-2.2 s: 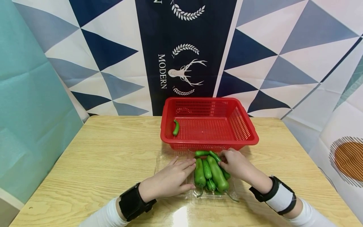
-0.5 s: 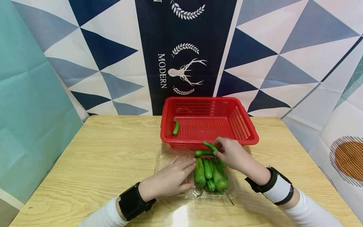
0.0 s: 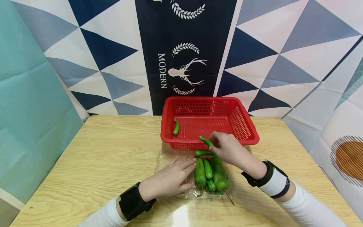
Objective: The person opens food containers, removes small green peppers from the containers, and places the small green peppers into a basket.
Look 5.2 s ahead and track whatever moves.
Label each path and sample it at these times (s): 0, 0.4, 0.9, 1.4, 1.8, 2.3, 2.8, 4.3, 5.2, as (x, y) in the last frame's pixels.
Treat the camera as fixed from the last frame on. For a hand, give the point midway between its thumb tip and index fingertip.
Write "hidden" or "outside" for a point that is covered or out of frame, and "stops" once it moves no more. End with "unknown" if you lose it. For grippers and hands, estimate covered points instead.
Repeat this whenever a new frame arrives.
slender green pepper: (213, 148) (205, 140) (198, 130) (191, 119) (188, 116) (187, 116) (186, 118) (184, 125) (184, 127)
right hand: (216, 145) (209, 139) (202, 128) (195, 119) (193, 117) (191, 117) (192, 116) (189, 123) (187, 127)

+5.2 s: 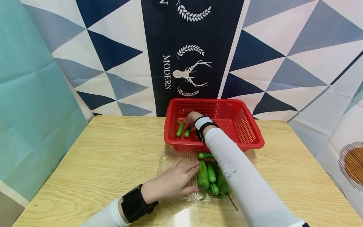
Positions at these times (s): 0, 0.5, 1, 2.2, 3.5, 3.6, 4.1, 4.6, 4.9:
right hand: (191, 129) (189, 126) (189, 126) (192, 122) (200, 123) (202, 124) (211, 138) (222, 156) (227, 162)

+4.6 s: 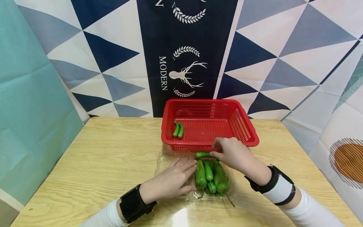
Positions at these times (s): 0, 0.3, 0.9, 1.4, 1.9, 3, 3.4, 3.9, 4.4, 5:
large plump green pepper: (220, 177) (220, 177) (220, 177) (219, 177) (219, 177) (221, 170) (220, 167) (215, 159) (209, 147) (202, 133)
right hand: (219, 154) (224, 160) (222, 166) (222, 168) (222, 168) (224, 161) (222, 158) (216, 149) (213, 141) (206, 127)

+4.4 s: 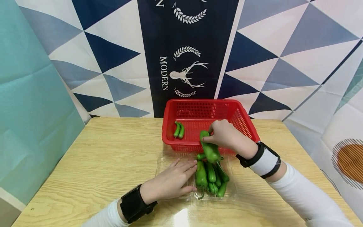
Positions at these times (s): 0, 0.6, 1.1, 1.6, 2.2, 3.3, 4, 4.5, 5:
large plump green pepper: (210, 148) (203, 133) (197, 127) (195, 126) (194, 128) (194, 132) (192, 132) stops
right hand: (214, 141) (207, 127) (200, 120) (198, 119) (198, 123) (198, 128) (196, 127) (195, 125) (194, 124)

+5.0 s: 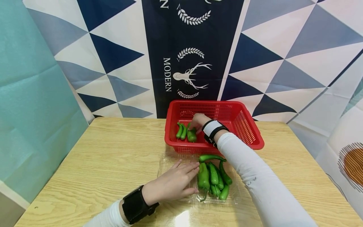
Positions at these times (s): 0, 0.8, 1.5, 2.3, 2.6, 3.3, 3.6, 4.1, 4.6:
right hand: (197, 125) (199, 126) (207, 125) (210, 132) (213, 136) (219, 155) (220, 163) (218, 172) (216, 174)

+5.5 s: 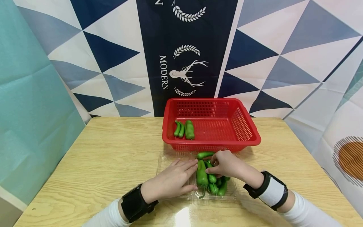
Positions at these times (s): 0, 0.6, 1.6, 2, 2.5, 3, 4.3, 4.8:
long curved green pepper: (211, 173) (214, 170) (212, 161) (215, 157) (218, 145) (218, 127) (201, 110) (199, 111)
short green pepper: (215, 187) (215, 186) (216, 180) (216, 179) (219, 169) (219, 153) (201, 129) (197, 128)
right hand: (214, 171) (217, 168) (218, 160) (219, 156) (223, 145) (223, 127) (206, 111) (204, 113)

